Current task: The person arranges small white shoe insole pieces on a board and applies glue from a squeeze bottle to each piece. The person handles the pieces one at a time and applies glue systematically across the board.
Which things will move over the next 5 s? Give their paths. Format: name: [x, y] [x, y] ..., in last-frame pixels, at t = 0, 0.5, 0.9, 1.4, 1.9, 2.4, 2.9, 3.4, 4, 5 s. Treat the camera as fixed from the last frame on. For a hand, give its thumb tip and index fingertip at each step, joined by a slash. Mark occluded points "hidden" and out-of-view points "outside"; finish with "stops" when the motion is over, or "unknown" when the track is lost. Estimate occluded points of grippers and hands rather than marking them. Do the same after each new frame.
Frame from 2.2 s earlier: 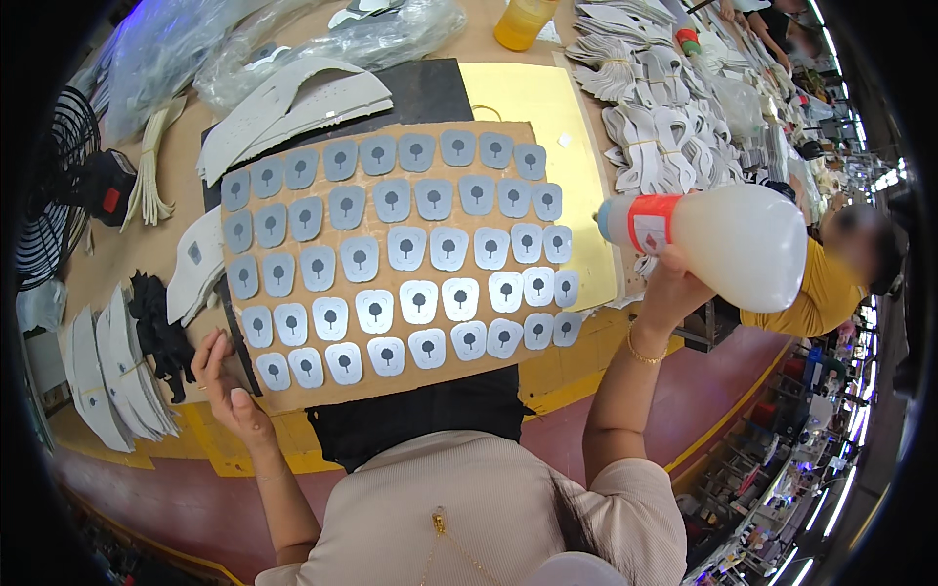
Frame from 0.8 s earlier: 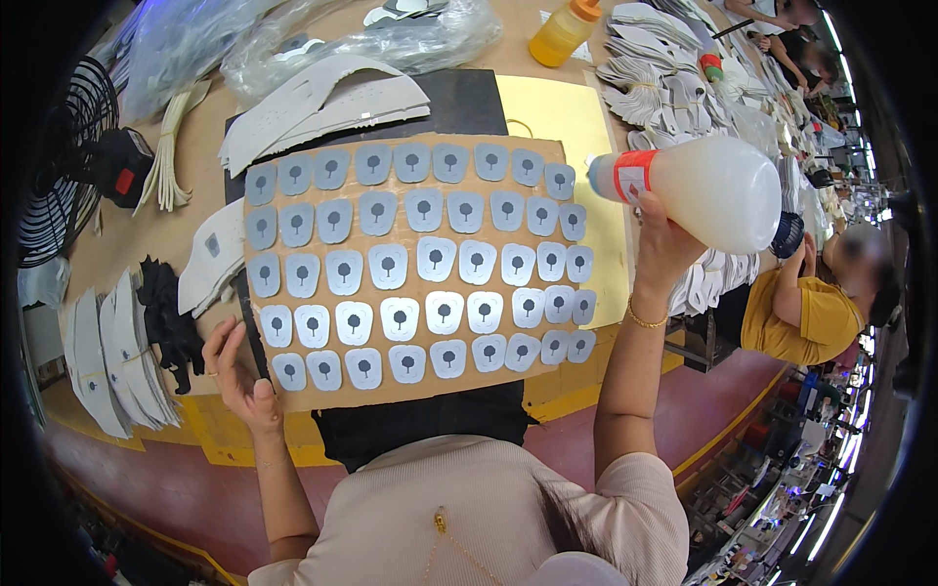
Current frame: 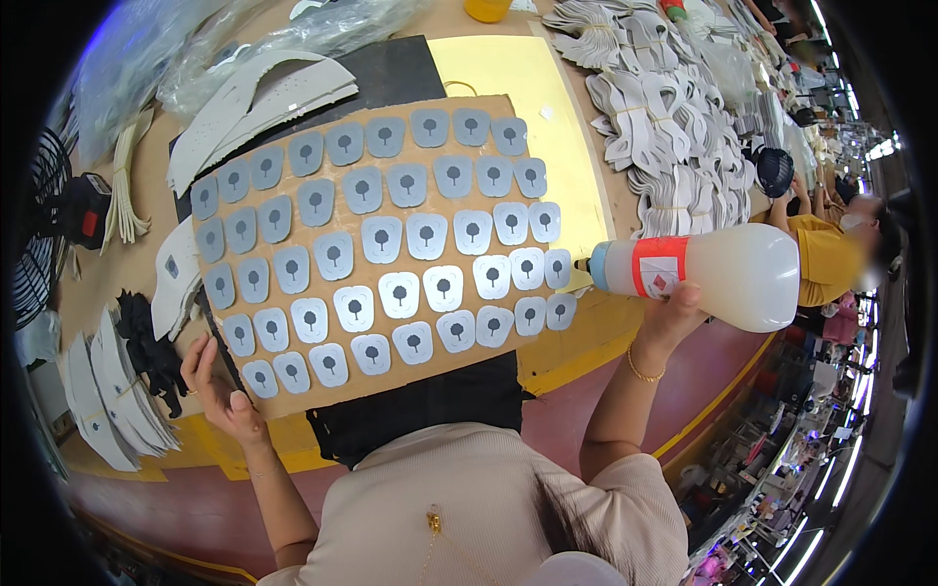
translucent glue squeeze bottle with red label: [701, 272] [699, 278] [698, 317] [687, 357] [688, 336] [706, 363] [675, 388] [700, 365] [683, 343] [705, 323]
right hand: [684, 285]/[697, 244] [656, 278]/[691, 252] [692, 338]/[690, 285] [634, 372]/[680, 308] [650, 358]/[685, 283] [648, 374]/[713, 299] [621, 428]/[673, 337] [677, 398]/[697, 317] [609, 353]/[676, 284] [713, 357]/[696, 274]

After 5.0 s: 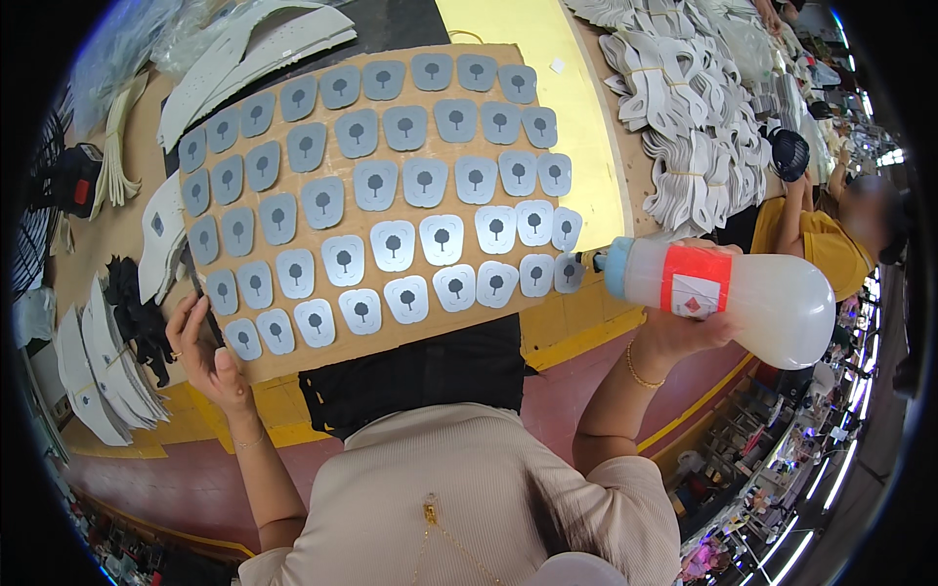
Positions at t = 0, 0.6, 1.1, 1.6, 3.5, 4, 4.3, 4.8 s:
translucent glue squeeze bottle with red label: [725, 293] [694, 302] [723, 274] [701, 244] [706, 216] [742, 211] [711, 155] [722, 164]
right hand: [735, 329]/[715, 241] [661, 331]/[686, 250] [704, 299]/[718, 236] [675, 255]/[697, 213] [668, 218]/[711, 184] [743, 229]/[738, 173] [680, 146]/[716, 130] [702, 162]/[725, 136]

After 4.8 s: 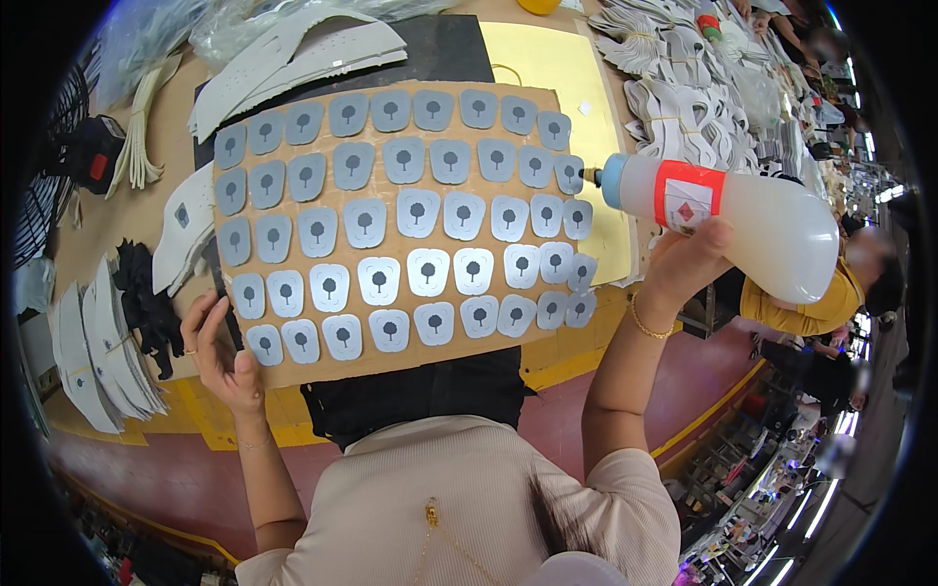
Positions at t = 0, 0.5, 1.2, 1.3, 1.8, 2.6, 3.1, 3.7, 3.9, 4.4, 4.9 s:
translucent glue squeeze bottle with red label: [727, 215] [694, 181] [819, 225] [795, 197] [699, 155] [729, 131] [699, 112] [686, 122] [710, 136] [856, 214] [683, 109]
right hand: [710, 215]/[732, 189] [659, 174]/[685, 156] [809, 256]/[813, 162] [796, 202]/[790, 155] [645, 145]/[689, 131] [714, 124]/[726, 108] [624, 92]/[676, 78] [647, 115]/[676, 104] [683, 124]/[700, 113] [871, 311]/[869, 177] [653, 106]/[673, 99]

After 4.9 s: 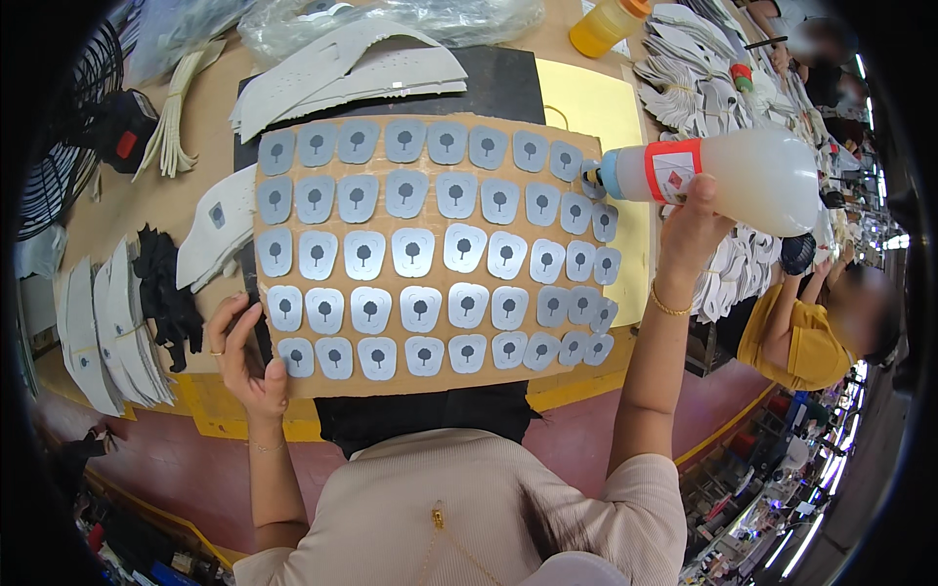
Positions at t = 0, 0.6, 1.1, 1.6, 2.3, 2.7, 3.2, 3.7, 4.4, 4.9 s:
translucent glue squeeze bottle with red label: [715, 174] [723, 161] [719, 158] [694, 160] [724, 180] [696, 158] [713, 177] [737, 189] [719, 125] [704, 126]
right hand: [690, 170]/[707, 161] [699, 155]/[728, 139] [727, 154]/[715, 137] [653, 157]/[680, 141] [701, 174]/[729, 158] [664, 156]/[687, 143] [685, 174]/[710, 160] [725, 194]/[740, 167] [696, 111]/[710, 104] [645, 117]/[690, 100]

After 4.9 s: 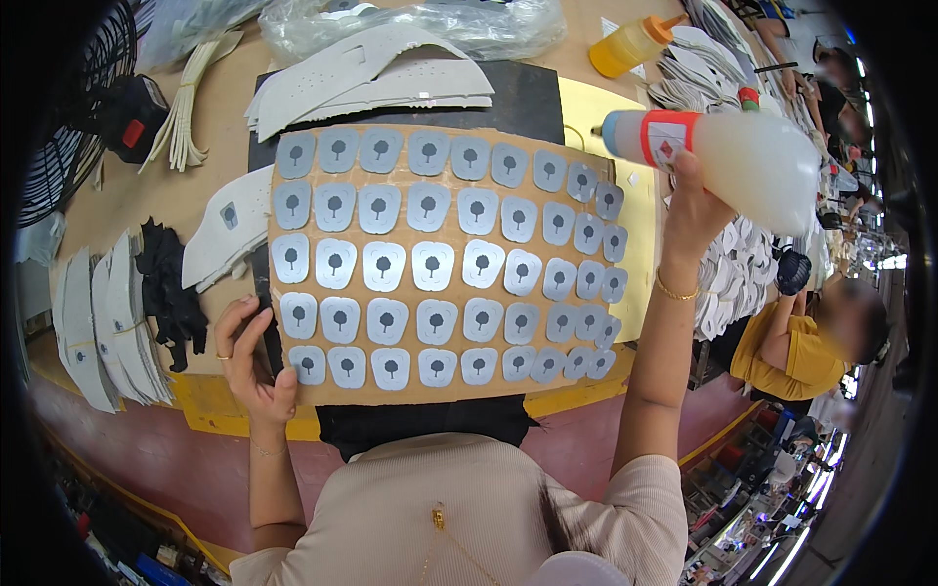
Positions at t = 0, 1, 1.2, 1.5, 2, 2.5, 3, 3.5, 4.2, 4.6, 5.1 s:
translucent glue squeeze bottle with red label: [717, 157] [725, 162] [706, 155] [693, 151] [777, 189] [692, 117] [693, 131] [692, 131] [696, 133] [694, 155] [719, 175]
small silvery insole piece with dark tree mark: [550, 171] [550, 171] [550, 171] [550, 171] [550, 171] [550, 171] [550, 171] [550, 171] [550, 171] [550, 171] [556, 193]
right hand: [662, 145]/[705, 129] [707, 158]/[725, 138] [677, 150]/[698, 135] [654, 150]/[683, 136] [710, 138]/[766, 134] [660, 114]/[671, 103] [643, 130]/[664, 119] [651, 130]/[664, 116] [636, 123]/[666, 110] [666, 161]/[685, 138] [705, 186]/[723, 157]

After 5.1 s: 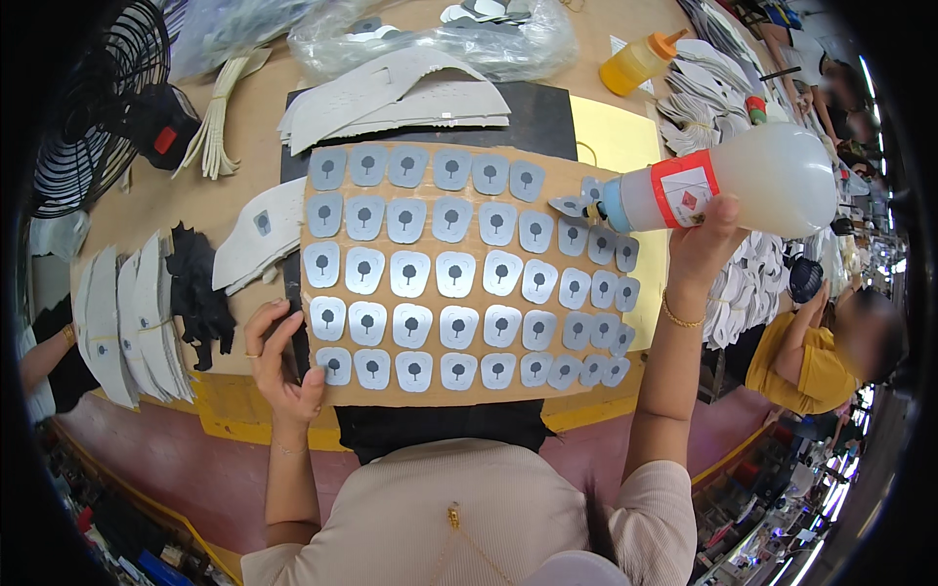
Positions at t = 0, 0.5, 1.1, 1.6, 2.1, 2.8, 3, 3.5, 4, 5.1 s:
translucent glue squeeze bottle with red label: [724, 185] [721, 176] [742, 188] [799, 288] [748, 246] [723, 215] [752, 259] [731, 281] [705, 285] [712, 253]
small silvery insole piece with dark tree mark: [572, 207] [563, 195] [595, 196] [566, 184] stops
left hand: [322, 366]/[297, 314] [366, 291]/[345, 239] [561, 203]/[565, 192] [549, 199]/[546, 194] [511, 223]/[535, 174] [330, 385]/[263, 300] [328, 389]/[265, 296] [320, 391]/[263, 291] stops
right hand: [710, 196]/[728, 167] [712, 183]/[725, 152] [746, 194]/[734, 169] [832, 329]/[803, 246] [747, 263]/[744, 218] [667, 216]/[703, 188] [766, 287]/[764, 219] [711, 296]/[740, 241] [673, 302]/[708, 239] [675, 261]/[705, 227]

